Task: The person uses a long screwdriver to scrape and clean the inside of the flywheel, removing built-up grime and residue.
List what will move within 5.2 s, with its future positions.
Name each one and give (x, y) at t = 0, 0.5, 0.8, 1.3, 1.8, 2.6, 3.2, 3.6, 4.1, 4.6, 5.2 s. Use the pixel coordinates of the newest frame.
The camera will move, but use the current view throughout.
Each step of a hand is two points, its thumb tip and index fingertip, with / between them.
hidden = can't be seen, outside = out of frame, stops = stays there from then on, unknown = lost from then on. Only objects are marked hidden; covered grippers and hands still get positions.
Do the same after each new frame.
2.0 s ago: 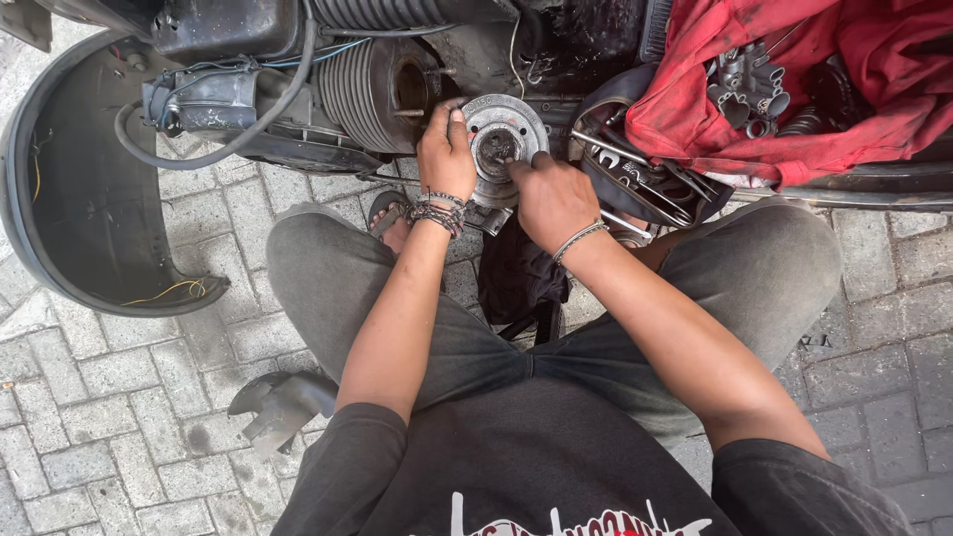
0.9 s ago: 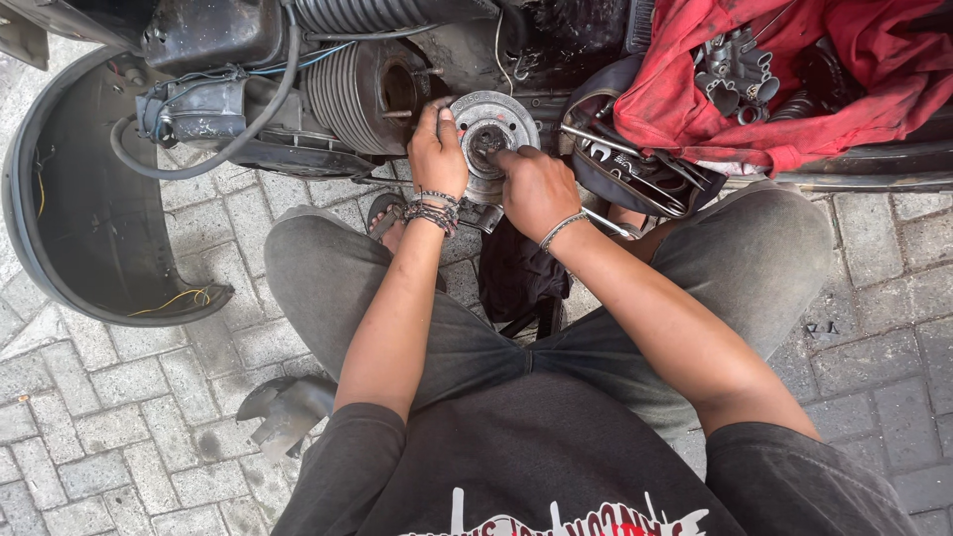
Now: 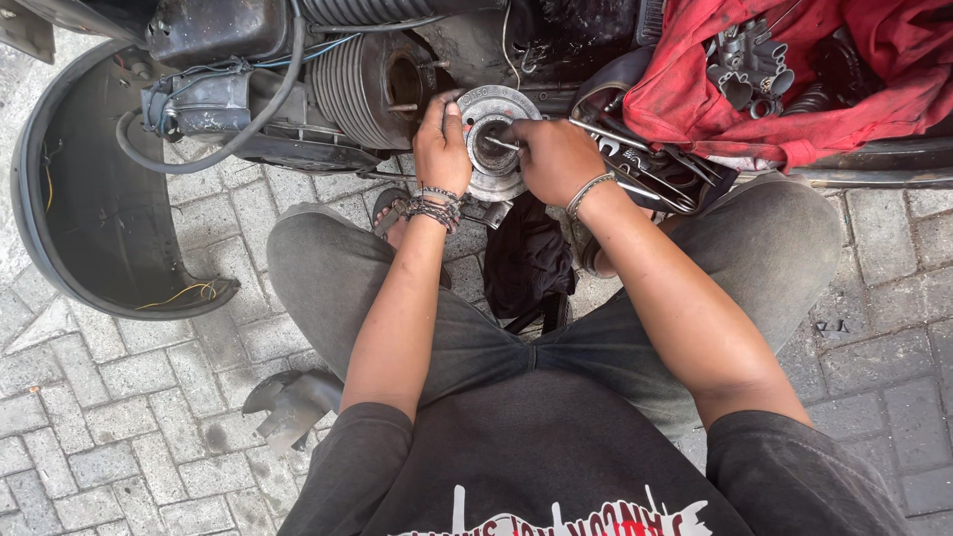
round finned metal flywheel: (494, 140) (507, 163) (525, 221) (526, 264) (452, 224) (463, 172) (503, 139) (508, 137) (509, 132) (504, 139) (504, 140)
long metal screwdriver: (572, 168) (621, 145) (637, 125) (647, 140) (601, 164) (601, 176) (604, 186) (590, 189) (582, 199) stops
left hand: (450, 105)/(463, 95) (491, 135)/(464, 93) (546, 263)/(555, 219) (538, 303)/(548, 264) (386, 198)/(402, 165) (444, 155)/(421, 120) (481, 128)/(461, 97) (485, 132)/(467, 98) (483, 134)/(468, 99) (469, 134)/(469, 102) (468, 134)/(469, 100)
right hand: (531, 152)/(503, 140) (572, 121)/(562, 102) (608, 107)/(593, 89) (612, 113)/(599, 99) (560, 139)/(546, 122) (555, 186)/(538, 171) (560, 177)/(542, 158) (560, 183)/(531, 159) (551, 187)/(524, 167) (542, 189)/(509, 164) (542, 195)/(510, 162)

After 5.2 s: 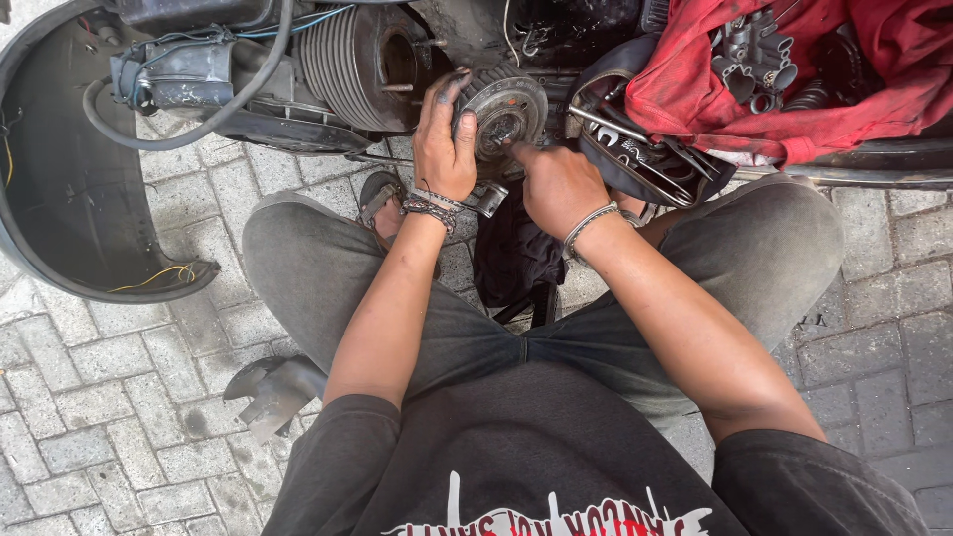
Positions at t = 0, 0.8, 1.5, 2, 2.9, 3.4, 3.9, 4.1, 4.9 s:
long metal screwdriver: (573, 185) (571, 184) (589, 148) (587, 145) (582, 154) (585, 155) (584, 156) (576, 166) (576, 170)
right hand: (539, 180)/(507, 145) (535, 178)/(502, 142) (545, 147)/(509, 134) (539, 147)/(505, 132) (523, 146)/(498, 139) (529, 145)/(497, 139) (536, 148)/(494, 136) (516, 147)/(494, 138) (516, 149)/(490, 137)

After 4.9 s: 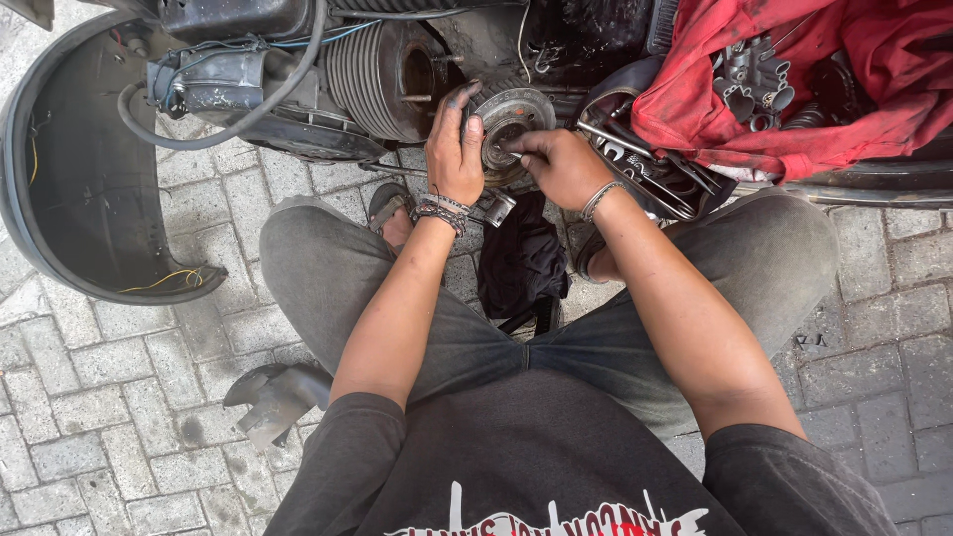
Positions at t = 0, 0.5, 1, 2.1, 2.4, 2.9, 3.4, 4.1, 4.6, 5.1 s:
round finned metal flywheel: (511, 132) (510, 133) (512, 135) (512, 129) (512, 126) (518, 123) (522, 125) (533, 128) stops
long metal screwdriver: (584, 182) (582, 182) (578, 187) (538, 213) (534, 221) (528, 221) (547, 206) (559, 209) (567, 205) (572, 210)
left hand: (472, 117)/(477, 86) (472, 117)/(477, 86) (472, 116)/(478, 87) (472, 114)/(478, 84) (470, 113)/(476, 81) (480, 114)/(483, 83) (491, 118)/(487, 87) (516, 132)/(510, 90) (518, 145)/(513, 103) (522, 152)/(517, 106)
right hand: (527, 160)/(502, 148) (522, 159)/(502, 149) (526, 162)/(505, 152) (512, 176)/(496, 155) (511, 178)/(498, 155) (508, 172)/(500, 150) (530, 169)/(523, 157) (534, 180)/(526, 167) (548, 178)/(539, 169) (543, 185)/(536, 175)

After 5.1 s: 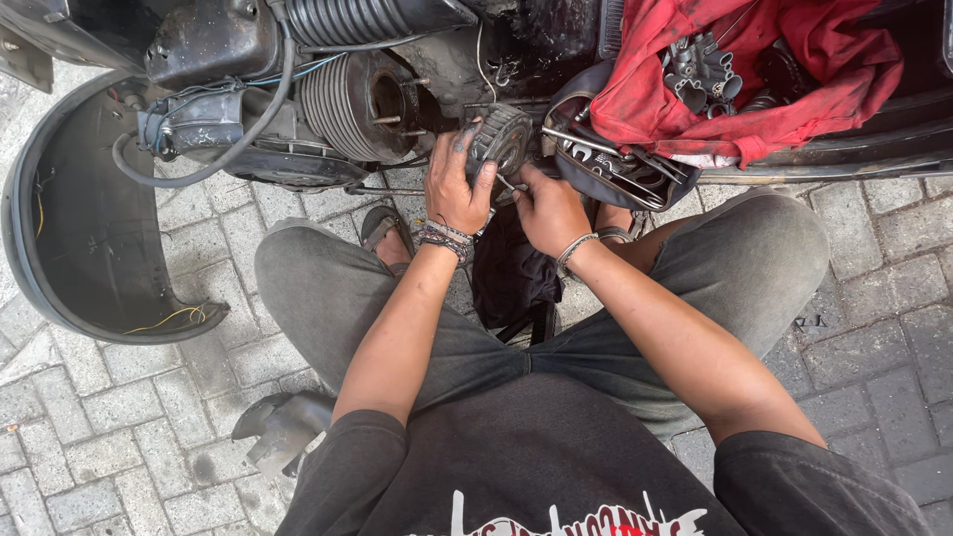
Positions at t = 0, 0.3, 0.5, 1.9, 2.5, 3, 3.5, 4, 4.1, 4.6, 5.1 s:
long metal screwdriver: (548, 213) (551, 210) (552, 207) (576, 213) (564, 200) (563, 210) (573, 198) (557, 201) (570, 200) (576, 197) (565, 191)
left hand: (490, 161)/(481, 119) (490, 160)/(479, 120) (491, 160)/(478, 119) (494, 160)/(481, 121) (489, 162)/(480, 121) (488, 159)/(475, 118) (481, 147)/(471, 112) (479, 140)/(466, 107) (480, 140)/(467, 108) (474, 139)/(463, 107) (465, 138)/(458, 105)
right hand: (518, 192)/(511, 183) (522, 189)/(516, 179) (529, 186)/(523, 177) (524, 187)/(518, 179) (521, 182)/(515, 178) (526, 188)/(521, 174) (529, 175)/(521, 162) (520, 183)/(516, 171) (533, 179)/(525, 160) (528, 179)/(526, 166) (521, 174)/(503, 159)

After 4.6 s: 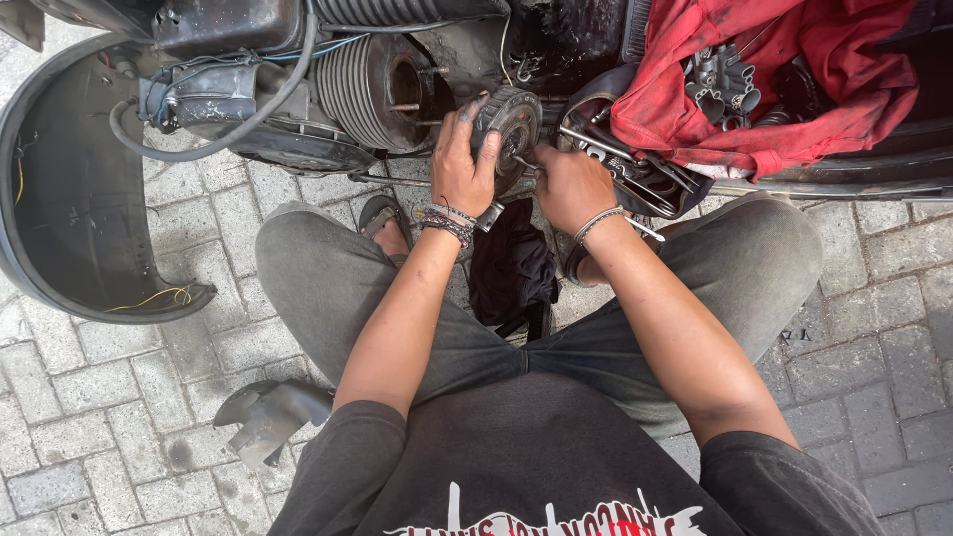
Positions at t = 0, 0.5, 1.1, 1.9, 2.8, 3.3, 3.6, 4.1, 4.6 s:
round finned metal flywheel: (508, 132) (505, 135) (504, 133) (516, 193) (389, 255) (402, 247) (383, 245) (387, 259) (390, 254)
long metal screwdriver: (588, 198) (578, 191) (570, 191) (680, 217) (576, 229) (528, 258) (532, 253) (519, 291) (517, 278)
black cloth rag: (512, 270) (512, 270) (512, 270) (512, 270) (500, 269) (496, 264) (490, 271) (431, 284) (458, 264)
left hand: (494, 132)/(484, 97) (485, 129)/(479, 96) (484, 122)/(476, 90) (535, 243)/(536, 204) (411, 250)/(388, 219) (396, 228)/(375, 207) (363, 233)/(348, 207) (381, 245)/(358, 213) (394, 244)/(370, 209)
right hand: (541, 176)/(539, 163) (535, 171)/(517, 154) (541, 169)/(518, 145) (622, 205)/(607, 199) (520, 230)/(524, 236) (492, 286)/(503, 270) (508, 280)/(518, 279) (446, 284)/(443, 246) (493, 271)/(487, 237)

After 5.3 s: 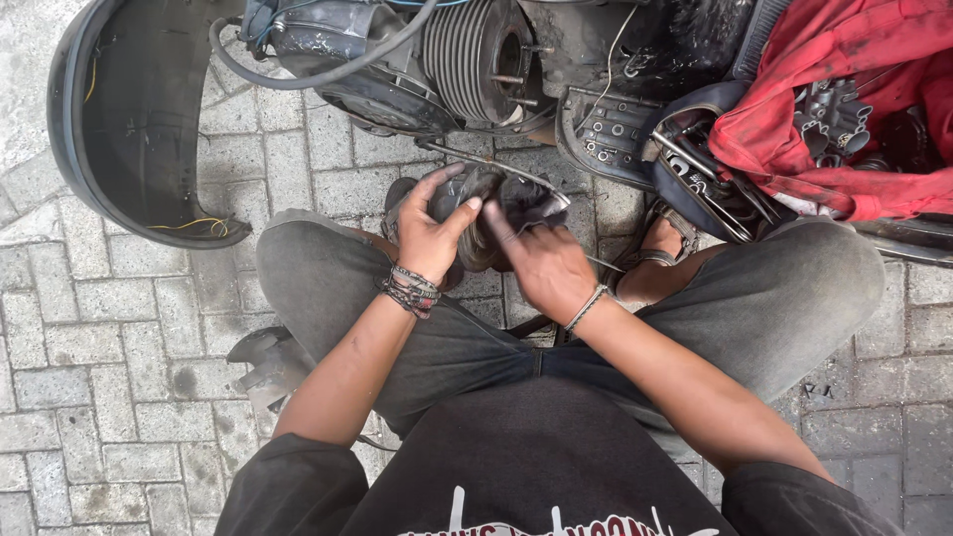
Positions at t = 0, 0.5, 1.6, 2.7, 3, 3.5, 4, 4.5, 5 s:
round finned metal flywheel: (471, 213) (493, 205) (499, 183) (480, 165) (478, 164) (474, 161) (474, 172) (485, 192) (492, 209)
black cloth rag: (529, 208) (539, 205) (539, 196) (536, 180) (532, 189) (523, 189) (523, 197) (532, 182) (532, 188)
left hand: (480, 203)/(462, 167) (491, 198)/(474, 159) (480, 196)/(464, 149) (466, 186)/(445, 147) (479, 195)/(459, 155) (487, 199)/(462, 160) (460, 184)/(440, 146) (464, 183)/(448, 144) (471, 191)/(465, 152)
right hand: (516, 252)/(494, 206) (511, 249)/(495, 210) (509, 246)/(496, 223) (520, 234)/(512, 212) (507, 249)/(505, 222) (495, 251)/(499, 211) (499, 266)/(497, 232) (509, 257)/(507, 215) (508, 277)/(506, 224)

